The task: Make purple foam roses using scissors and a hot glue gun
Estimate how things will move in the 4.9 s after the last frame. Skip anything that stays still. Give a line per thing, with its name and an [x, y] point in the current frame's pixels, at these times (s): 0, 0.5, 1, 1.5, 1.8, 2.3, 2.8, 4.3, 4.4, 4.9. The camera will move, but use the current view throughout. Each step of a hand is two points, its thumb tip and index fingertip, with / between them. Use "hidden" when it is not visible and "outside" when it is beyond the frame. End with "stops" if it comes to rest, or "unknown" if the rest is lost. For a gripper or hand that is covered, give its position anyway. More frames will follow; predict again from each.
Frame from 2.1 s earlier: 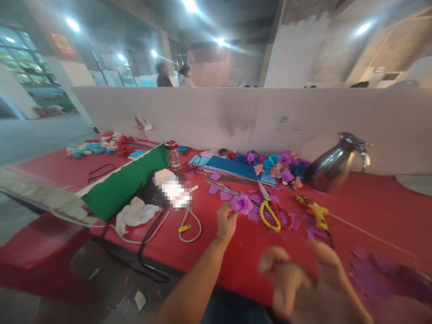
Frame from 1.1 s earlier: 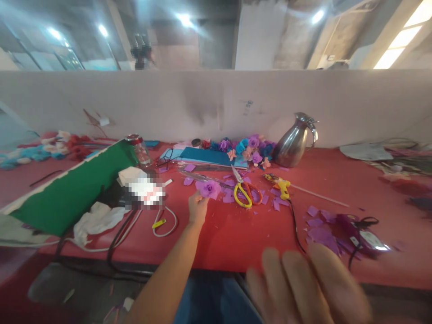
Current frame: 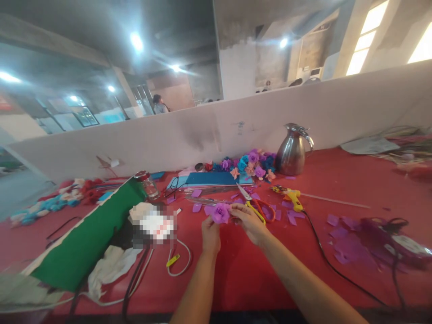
purple foam rose: [219, 213] [219, 212] [221, 210] [223, 212] [221, 212] [220, 208] [219, 214] [211, 211] [210, 211] [207, 210]
scissors with yellow and red handles: [252, 204] [252, 204] [252, 204] [252, 204] [252, 204] [252, 204] [252, 204] [252, 199] [252, 200] [246, 223]
left hand: [225, 217]/[225, 213] [226, 217]/[225, 216] [227, 217]/[227, 216] [226, 216]/[226, 216] [225, 217]/[224, 218] [224, 216]/[224, 216] [223, 217]/[221, 212] [220, 212]/[216, 211] [219, 212]/[215, 212] [215, 214]/[213, 212]
right hand: [230, 211]/[229, 213] [231, 216]/[231, 218] [232, 217]/[232, 219] [235, 218]/[234, 218] [234, 220]/[231, 219] [231, 224]/[226, 221] [234, 216]/[232, 213] [250, 213]/[251, 194] [247, 216]/[249, 197] [238, 226]/[238, 223]

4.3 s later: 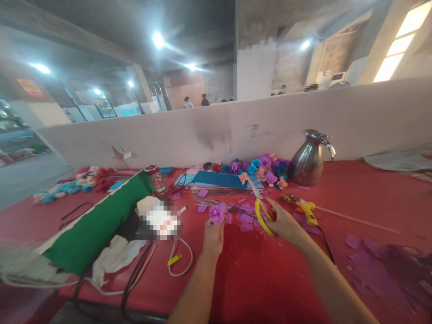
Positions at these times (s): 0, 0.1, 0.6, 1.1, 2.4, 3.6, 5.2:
purple foam rose: [217, 213] [216, 213] [213, 212] [217, 219] [217, 218] [218, 214] [233, 228]
scissors with yellow and red handles: [261, 205] [262, 207] [253, 231] [244, 245] [247, 247] [273, 242] [274, 267]
left hand: [227, 216]/[222, 214] [226, 215]/[221, 214] [222, 217]/[220, 215] [224, 215]/[221, 215] [225, 217]/[224, 216] [226, 216]/[226, 215] [237, 232]/[235, 235]
right hand: [259, 220]/[261, 201] [256, 224]/[259, 203] [246, 234]/[245, 230] [242, 254]/[235, 239] [245, 249]/[238, 239] [268, 240]/[267, 232] [278, 280]/[264, 253]

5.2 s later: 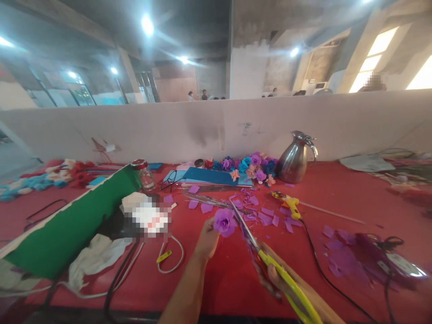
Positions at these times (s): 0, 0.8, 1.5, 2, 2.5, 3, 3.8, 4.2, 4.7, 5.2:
purple foam rose: [225, 222] [218, 214] [219, 215] [213, 213] [219, 217] [215, 207] [223, 204] [220, 210] stops
scissors with yellow and red handles: [263, 257] [262, 256] [261, 255] [258, 257] [260, 238] [262, 225] [266, 229] stops
left hand: [229, 226]/[227, 229] [227, 220]/[223, 219] [226, 221]/[223, 220] [224, 219]/[220, 218] [224, 221]/[223, 221] [220, 214]/[221, 211] [225, 215]/[225, 215] [227, 218]/[225, 212] [228, 221]/[226, 212] [227, 219]/[228, 214]

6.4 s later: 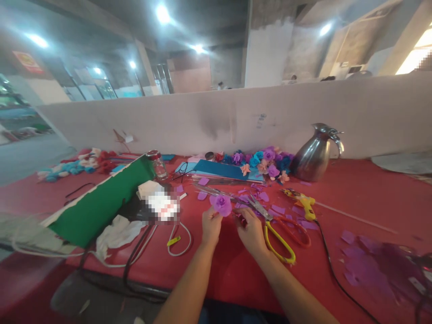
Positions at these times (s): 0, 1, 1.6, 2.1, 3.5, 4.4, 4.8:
purple foam rose: [221, 204] [219, 203] [222, 202] [223, 204] [227, 189] stops
left hand: [227, 210]/[228, 204] [223, 212]/[225, 214] [226, 211]/[229, 211] [225, 211]/[228, 211] [227, 195]/[230, 199] [231, 192]/[231, 196] [233, 192]/[235, 194]
right hand: [237, 217]/[232, 214] [296, 285]/[289, 279] [418, 294]/[429, 286] [391, 292]/[390, 281] [232, 192]/[234, 191] [248, 187]/[249, 197] [235, 197]/[233, 195]

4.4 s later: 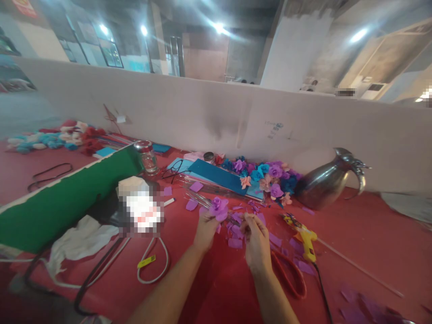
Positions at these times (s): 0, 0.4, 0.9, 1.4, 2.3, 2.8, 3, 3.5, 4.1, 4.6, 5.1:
purple foam rose: [219, 209] [221, 209] [242, 212] [245, 210] [230, 213] [227, 211] [227, 212] stops
left hand: [226, 215]/[225, 220] [229, 217]/[230, 218] [237, 225]/[241, 224] [236, 225]/[240, 224] [227, 217]/[230, 214] [218, 217]/[223, 219] [218, 217]/[223, 217] [221, 219]/[225, 215] [225, 217]/[228, 215] [225, 219]/[226, 216] [226, 218]/[229, 218]
right hand: [248, 215]/[246, 227] [229, 223]/[228, 219] [238, 222]/[238, 224] [237, 221]/[236, 218] [228, 225]/[230, 218] [232, 226]/[233, 221] [231, 224]/[231, 222] [227, 227]/[232, 222] [229, 226]/[231, 231] [228, 226]/[231, 229] [228, 227]/[231, 234]

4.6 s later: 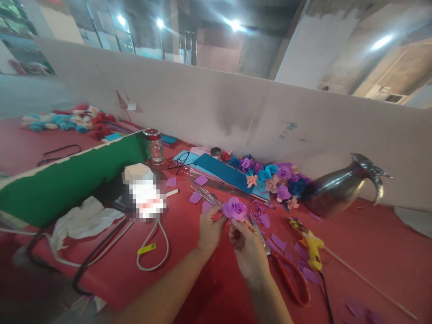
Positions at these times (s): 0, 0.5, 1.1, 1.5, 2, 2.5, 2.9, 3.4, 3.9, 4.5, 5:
purple foam rose: [235, 210] [234, 209] [243, 200] [239, 202] [240, 205] [240, 208] [239, 211] [240, 213] [255, 207] [337, 178] [272, 148]
left hand: [229, 214]/[231, 211] [231, 212]/[234, 214] [246, 206]/[247, 210] [238, 206]/[245, 208] [244, 212]/[245, 212] [242, 212]/[242, 219] [242, 213]/[244, 221] [244, 213]/[247, 218] [242, 214]/[246, 212] [235, 210]/[241, 211] [234, 219]/[245, 215]
right hand: [234, 220]/[236, 224] [234, 222]/[236, 229] [241, 217]/[241, 214] [236, 218]/[235, 216] [241, 220]/[238, 218] [243, 221]/[239, 215] [244, 222]/[238, 219] [245, 221]/[239, 219] [248, 215]/[246, 211] [315, 181]/[313, 183] [269, 152]/[270, 154]

